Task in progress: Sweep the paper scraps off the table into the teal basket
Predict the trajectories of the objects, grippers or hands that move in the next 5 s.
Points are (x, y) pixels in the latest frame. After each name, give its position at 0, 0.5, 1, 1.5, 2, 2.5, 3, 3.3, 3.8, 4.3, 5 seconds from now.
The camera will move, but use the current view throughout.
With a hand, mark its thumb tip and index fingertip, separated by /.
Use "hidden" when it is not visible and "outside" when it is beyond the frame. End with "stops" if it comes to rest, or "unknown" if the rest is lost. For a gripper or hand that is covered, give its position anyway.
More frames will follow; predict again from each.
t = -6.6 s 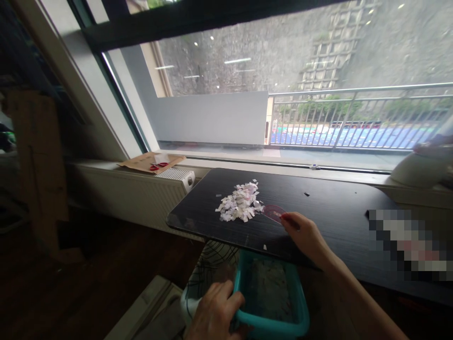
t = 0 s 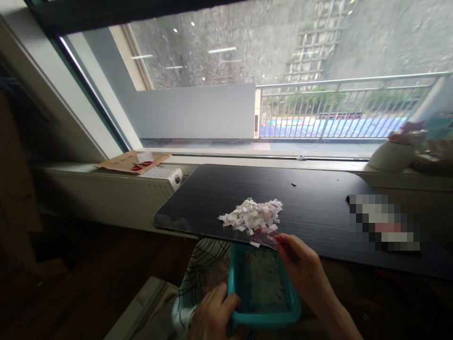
teal plastic basket: (263, 282) (270, 288) (270, 287) (275, 293) (290, 305) (293, 305) (293, 305) (292, 305) (276, 297) (271, 288) (272, 290)
clear pink plastic protractor: (266, 239) (280, 247) (297, 217) (271, 229) (259, 233) (261, 231) (257, 235) (258, 237) (267, 236) (282, 236) (288, 230)
left hand: (237, 319)/(236, 312) (241, 326)/(242, 323) (239, 326)/(243, 323) (242, 332)/(245, 325) outside/(260, 329) outside/(261, 328) outside/(263, 327) outside/(262, 327) (239, 332)/(243, 323) (237, 326)/(240, 321) (240, 325)/(242, 320)
right hand: (282, 246)/(276, 243) (292, 257)/(287, 252) (307, 224)/(306, 215) (278, 235)/(274, 229) (270, 237)/(266, 233) (271, 239)/(267, 235) (269, 244)/(264, 239) (269, 248)/(266, 244) (278, 241)/(271, 237) (294, 242)/(290, 237) (300, 237)/(294, 232)

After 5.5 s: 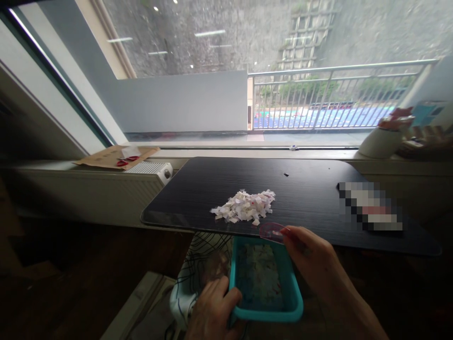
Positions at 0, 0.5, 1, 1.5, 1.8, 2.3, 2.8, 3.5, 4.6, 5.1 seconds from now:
teal plastic basket: (265, 279) (266, 277) (284, 288) (285, 288) (284, 287) (264, 279) (260, 274) (269, 281) (273, 281) (290, 288)
clear pink plastic protractor: (273, 232) (266, 224) (261, 221) (257, 225) (263, 219) (267, 225) (265, 227) (274, 213) (273, 223) (266, 222)
left hand: (233, 313)/(236, 308) (235, 315)/(237, 307) (255, 322)/(254, 310) (259, 326)/(254, 309) (256, 321)/(252, 309) (234, 313)/(234, 306) (231, 310)/(232, 303) (235, 320)/(240, 310) (239, 317)/(243, 309) (267, 314)/(255, 308)
right hand: (287, 235)/(281, 231) (277, 231)/(271, 227) (275, 227)/(270, 224) (267, 233)/(261, 230) (273, 227)/(268, 223) (279, 229)/(274, 226) (277, 233)/(273, 232) (283, 218)/(278, 214) (286, 229)/(281, 225) (279, 228)/(273, 225)

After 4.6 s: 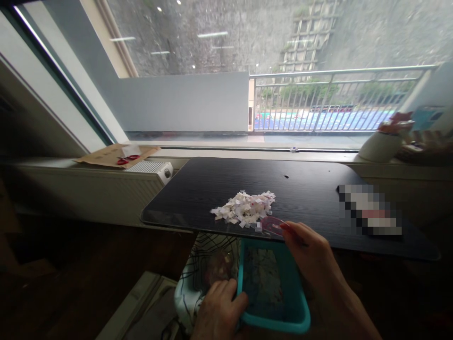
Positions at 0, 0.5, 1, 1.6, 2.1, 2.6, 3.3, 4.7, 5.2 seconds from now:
teal plastic basket: (272, 284) (289, 291) (293, 290) (293, 290) (292, 290) (281, 287) (263, 277) (267, 281) (267, 280)
clear pink plastic protractor: (273, 226) (266, 225) (264, 227) (265, 235) (263, 229) (271, 227) (268, 228) (270, 232) (269, 234)
left hand: (237, 320)/(241, 312) (266, 318)/(253, 311) (265, 325)/(260, 306) (268, 327)/(264, 307) (265, 326)/(263, 309) (246, 320)/(247, 312) (233, 310)/(235, 305) (234, 317)/(238, 310) (233, 314)/(237, 309)
right hand: (286, 232)/(281, 228) (279, 230)/(273, 227) (277, 230)/(272, 228) (280, 239)/(273, 237) (277, 235)/(270, 232) (283, 233)/(276, 230) (279, 232)/(273, 229) (282, 235)/(276, 232) (284, 239)/(277, 237)

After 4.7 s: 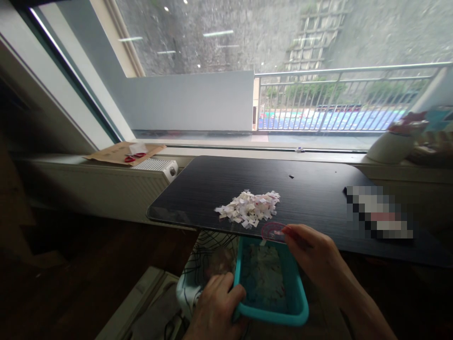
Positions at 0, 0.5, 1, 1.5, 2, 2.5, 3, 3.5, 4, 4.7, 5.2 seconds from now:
teal plastic basket: (270, 280) (270, 279) (279, 285) (281, 285) (281, 285) (280, 285) (281, 285) (280, 286) (280, 285) stops
clear pink plastic protractor: (274, 231) (273, 233) (266, 220) (268, 220) (270, 222) (269, 216) (271, 218) (270, 218) (273, 221) (256, 219) (256, 223)
left hand: (236, 314)/(241, 307) (235, 311)/(240, 306) (242, 321)/(247, 310) (244, 319)/(250, 309) (244, 322)/(249, 311) (244, 321)/(248, 310) (243, 319)/(249, 311) (243, 320)/(249, 310) (243, 321)/(248, 311) (246, 322)/(250, 309) (253, 323)/(254, 310)
right hand: (286, 234)/(280, 232) (288, 239)/(281, 237) (278, 224)/(271, 221) (282, 225)/(276, 221) (282, 227)/(276, 222) (283, 221)/(276, 217) (284, 223)/(278, 220) (284, 223)/(278, 220) (286, 227)/(280, 224) (268, 224)/(261, 221) (269, 228)/(263, 225)

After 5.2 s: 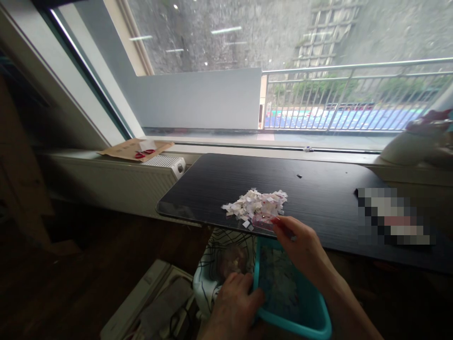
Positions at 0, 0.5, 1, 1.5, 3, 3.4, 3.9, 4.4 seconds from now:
teal plastic basket: (290, 287) (273, 279) (295, 294) (279, 282) (272, 276) stops
clear pink plastic protractor: (264, 222) (261, 218) (260, 231) (271, 226) (279, 221) (275, 218) (275, 218) (282, 232)
left hand: (259, 320)/(259, 307) (237, 310)/(243, 303) (270, 329)/(265, 315) (240, 313)/(245, 305) (238, 307)/(242, 300) (237, 307)/(243, 300) (238, 310)/(243, 301) (242, 307)/(243, 302)
right hand: (277, 227)/(271, 224) (274, 225)/(268, 223) (274, 237)/(267, 236) (283, 233)/(277, 230) (292, 227)/(285, 225) (290, 227)/(283, 223) (291, 226)/(284, 223) (297, 235)/(291, 232)

